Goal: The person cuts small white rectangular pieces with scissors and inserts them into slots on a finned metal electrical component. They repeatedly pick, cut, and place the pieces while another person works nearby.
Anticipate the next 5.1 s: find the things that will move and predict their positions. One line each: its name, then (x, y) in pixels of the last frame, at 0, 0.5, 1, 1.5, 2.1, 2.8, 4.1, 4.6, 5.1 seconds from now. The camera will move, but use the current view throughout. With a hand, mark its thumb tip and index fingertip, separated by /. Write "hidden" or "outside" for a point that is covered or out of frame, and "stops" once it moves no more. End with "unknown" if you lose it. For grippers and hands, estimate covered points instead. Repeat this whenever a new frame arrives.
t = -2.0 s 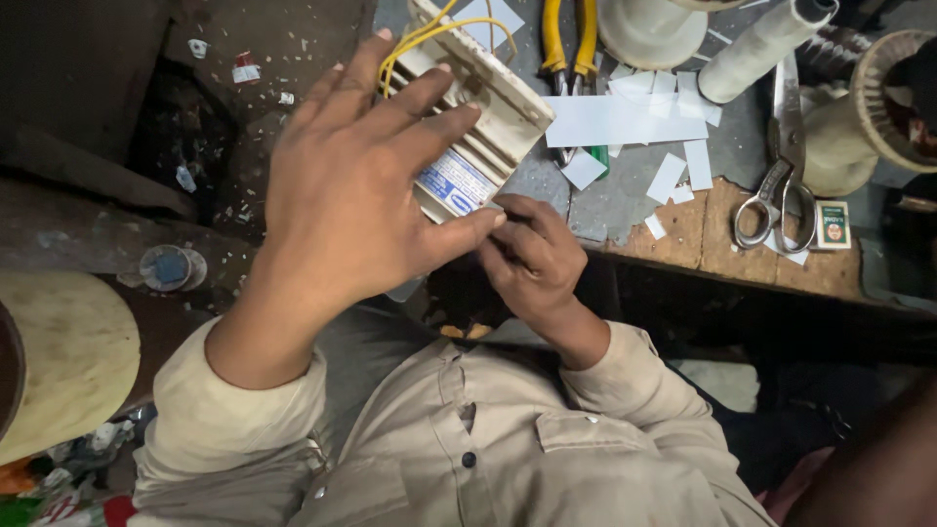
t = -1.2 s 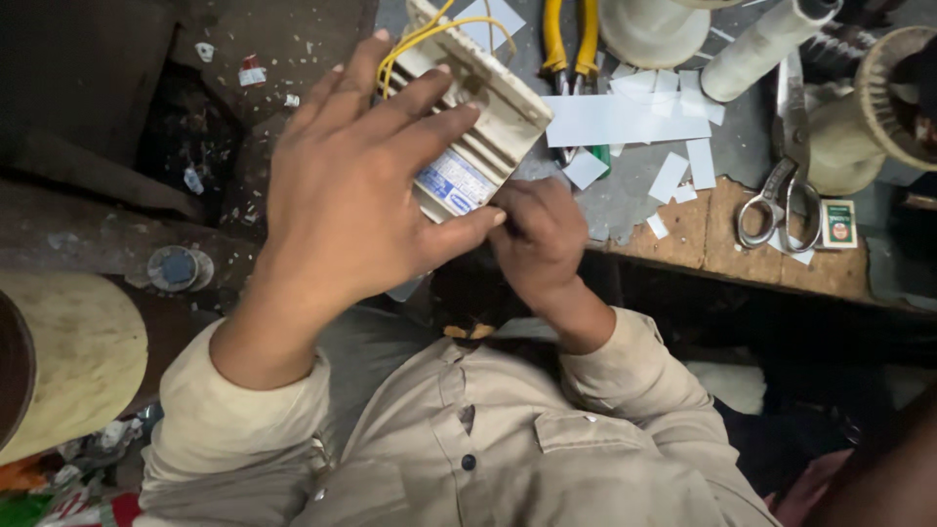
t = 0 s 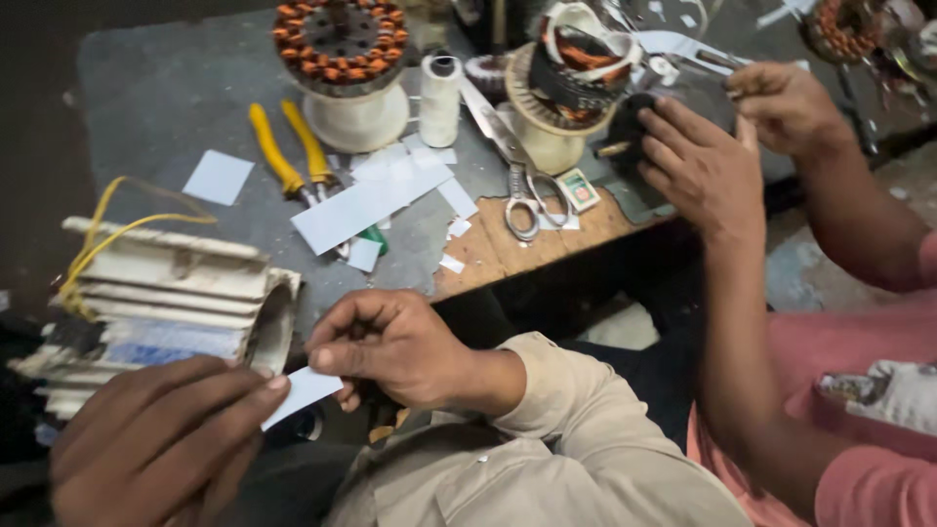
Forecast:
small white insulation piece: (300, 394) (292, 371) (309, 305) hidden hidden hidden hidden hidden hidden
small white insulation piece: (457, 198) (457, 198) (457, 198) (457, 198) (457, 198) (457, 198) (389, 291) (327, 374) (307, 375)
left hand: (267, 415)/(274, 381) (280, 407)/(264, 387) (270, 378)/(196, 316) (247, 370)/(116, 294) (253, 361)/(122, 288) (255, 364)/(121, 290) (296, 362)/(276, 337) (296, 396)/(299, 373) (285, 406)/(263, 388)
right hand: (352, 351)/(344, 341) (338, 372)/(352, 353) (320, 324)/(345, 315) (291, 348)/(301, 343) (281, 340)/(300, 336) (291, 346)/(288, 326) (416, 338)/(408, 297) (377, 373)/(362, 340) (343, 384)/(360, 362)

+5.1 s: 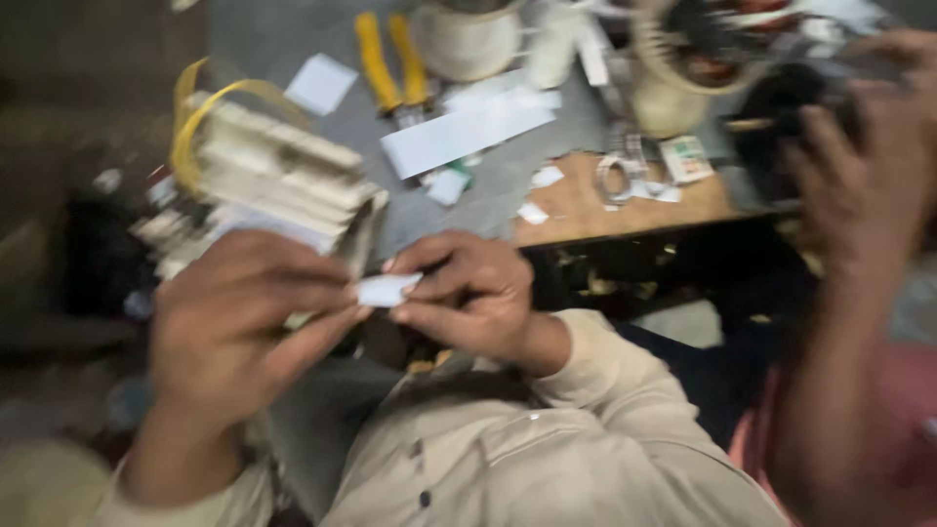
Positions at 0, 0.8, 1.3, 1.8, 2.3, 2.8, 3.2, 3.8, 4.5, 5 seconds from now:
finned metal motor housing with yellow wires: (278, 193) (273, 211) (272, 221) (272, 213) (274, 214) (275, 211) (281, 211) stops
long white insulation strip: (468, 132) (468, 132) (468, 132) (468, 132) (468, 132) (468, 132) (468, 132) (440, 121) (397, 135) (416, 133)
left hand: (361, 315)/(346, 292) (338, 267)/(269, 189) (341, 270)/(266, 199) (343, 270)/(266, 196) (341, 271)/(265, 195) (342, 270)/(268, 197) (343, 263)/(269, 188) (346, 262)/(273, 187) (341, 268)/(265, 204) (341, 264)/(266, 192)
right hand: (412, 310)/(432, 292) (356, 283)/(368, 278) (355, 276)/(367, 269) (363, 283)/(365, 268) (358, 275)/(358, 261) (413, 234)/(424, 219) (520, 155)/(511, 114) (504, 125)/(502, 119) (473, 149)/(464, 122) (551, 144)/(548, 112)

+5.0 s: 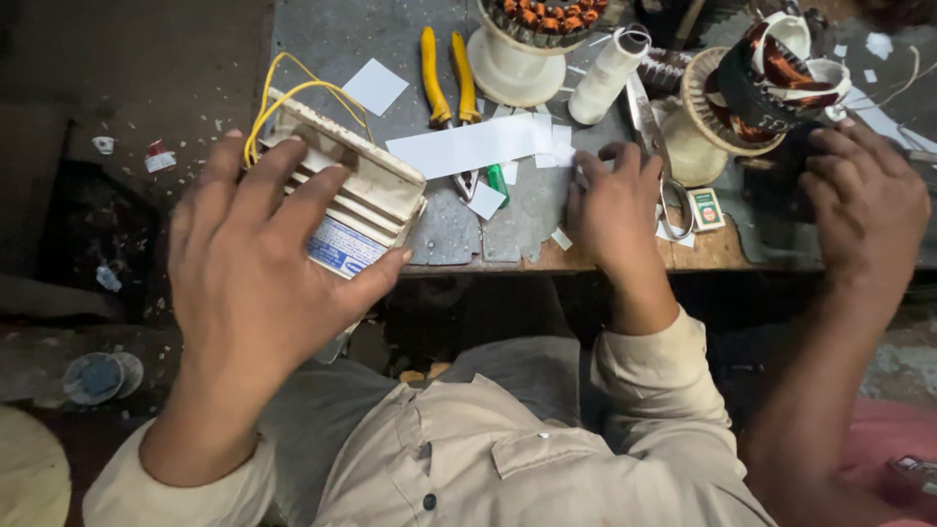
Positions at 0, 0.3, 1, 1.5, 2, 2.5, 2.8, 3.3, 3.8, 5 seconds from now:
finned metal motor housing with yellow wires: (340, 198) (338, 189) (337, 180) (337, 180) (337, 180) (337, 180) (337, 180) (330, 201) (322, 234) (323, 229)
small white insulation piece: hidden hidden (491, 210) (434, 240) (428, 253) (409, 257) (388, 255) hidden hidden hidden
left hand: (387, 255)/(332, 176) (386, 229)/(338, 187) (397, 266)/(391, 226) (383, 251)/(376, 232) (391, 261)/(390, 244) (378, 274)/(375, 254) (378, 272)/(368, 254) (376, 273)/(289, 171) (366, 305)/(274, 216) (366, 300)/(277, 210)
right hand: (578, 177)/(580, 147) (584, 177)/(600, 162) (520, 218)/(531, 198) (516, 232)/(511, 197) (461, 263)/(455, 241) (430, 265)/(451, 267) (410, 274)/(429, 265) (388, 288)/(408, 281) (374, 282)/(396, 278) (373, 294)/(378, 274)

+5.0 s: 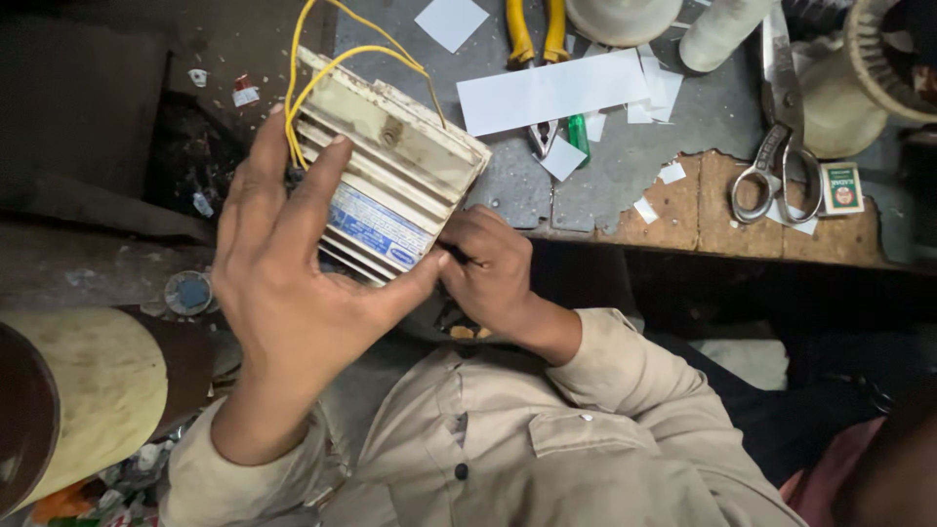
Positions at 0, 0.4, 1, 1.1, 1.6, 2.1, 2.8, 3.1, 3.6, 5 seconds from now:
finned metal motor housing with yellow wires: (384, 176) (384, 174) (396, 144) (396, 146) (402, 138) stops
long white insulation strip: (552, 91) (552, 91) (552, 91) (552, 91) (651, 1) (787, 96) (775, 75) (757, 79) (760, 100) (760, 100)
small white insulation piece: hidden hidden hidden hidden (641, 97) (641, 97) (641, 97) (641, 97) (620, 118) (513, 247)
left hand: (424, 256)/(338, 151) (430, 246)/(341, 137) (437, 211)/(373, 146) (432, 211)/(377, 148) (424, 205)/(385, 159) (460, 238)/(434, 197) (461, 250)/(437, 201) (460, 253)/(437, 201) (461, 249)/(438, 196) (450, 265)/(451, 237)
right hand: (433, 248)/(439, 228) (460, 231)/(475, 217) (646, 152)/(653, 118) (641, 145)/(644, 116) (733, 83)/(742, 61) (824, 166)/(865, 149) (782, 126)/(823, 96) (752, 128)/(791, 85) (622, 195)/(630, 160) (497, 282)/(509, 257)

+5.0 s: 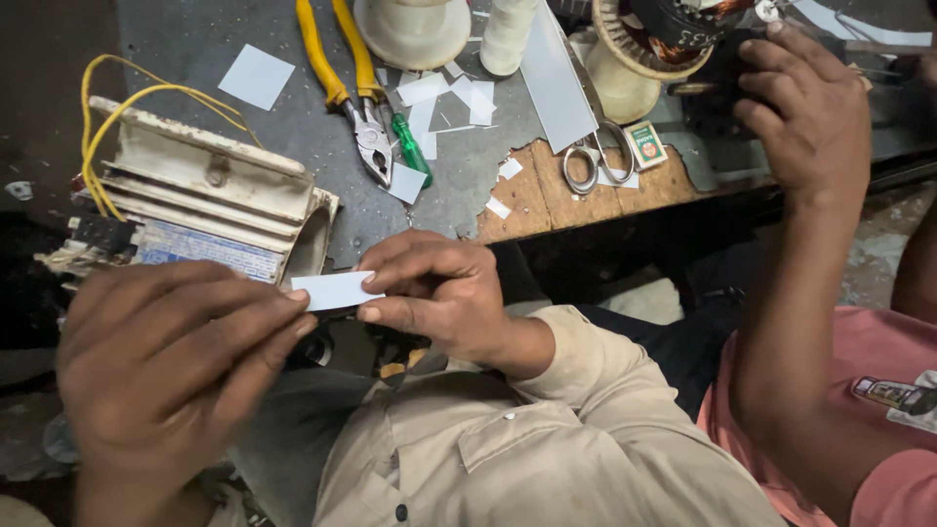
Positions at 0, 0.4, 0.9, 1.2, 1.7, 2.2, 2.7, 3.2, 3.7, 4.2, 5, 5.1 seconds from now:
finned metal motor housing with yellow wires: (208, 217) (208, 217) (208, 217) (208, 217) (194, 259) (155, 277) (152, 277) (171, 271) (193, 263) (191, 254) (226, 218) (226, 218)
small white insulation piece: (337, 290) (314, 309) (284, 290) (277, 286) (266, 293) (256, 300) (248, 305) (245, 310) hidden hidden hidden hidden
left hand: (300, 322)/(287, 296) (288, 329)/(269, 314) (286, 302)/(262, 285) (280, 312)/(256, 301) (278, 324)/(7, 237) (236, 342)/outside (218, 350)/outside (246, 338)/outside (272, 335)/outside (272, 305)/(4, 262) (304, 282)/(229, 235) (304, 283)/(233, 240)
right hand: (371, 318)/(375, 291) (351, 312)/(366, 301) (333, 305)/(343, 284) (329, 303)/(349, 292) (301, 320)/(315, 310) (273, 297)/(295, 294) (267, 315)/(279, 298) (279, 315)/(287, 290) (288, 294)/(304, 282) (440, 188)/(436, 152) (446, 256)/(486, 159) (447, 247)/(483, 157)

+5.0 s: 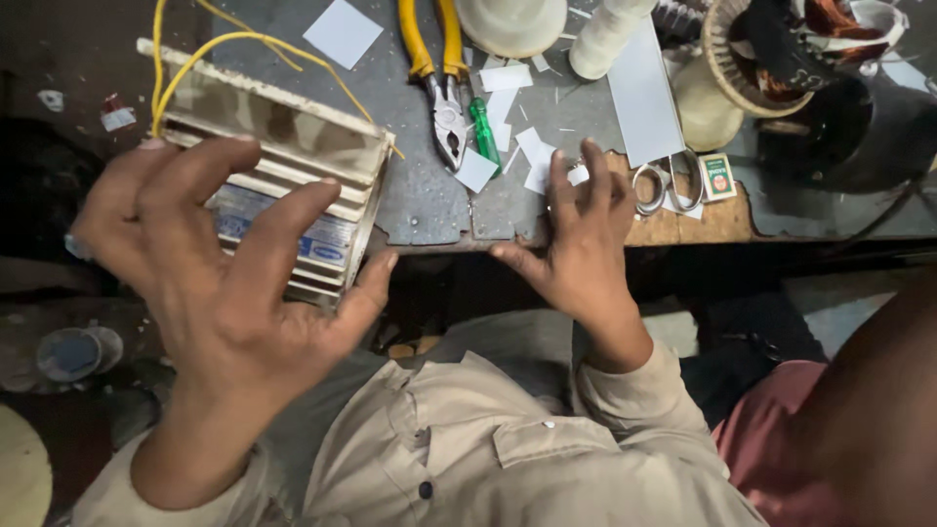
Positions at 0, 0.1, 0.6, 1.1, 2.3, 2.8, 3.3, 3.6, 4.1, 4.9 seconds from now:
finned metal motor housing with yellow wires: (275, 176) (275, 176) (275, 176) (275, 176) (275, 176) (275, 176) (275, 176) (275, 176) (254, 194) (253, 221)
small white insulation piece: (507, 78) (507, 78) (507, 78) (499, 72) (363, 274) (342, 272) (324, 270) (304, 272) (376, 241) hidden
right hand: (495, 249)/(557, 162) (498, 241)/(553, 160) (531, 112)/(513, 75) (509, 84)/(505, 72) (390, 287)/(387, 261) (373, 266)/(375, 244) (359, 297)/(370, 289) (345, 297)/(364, 283) (372, 257)/(390, 254) (342, 281)/(360, 279)

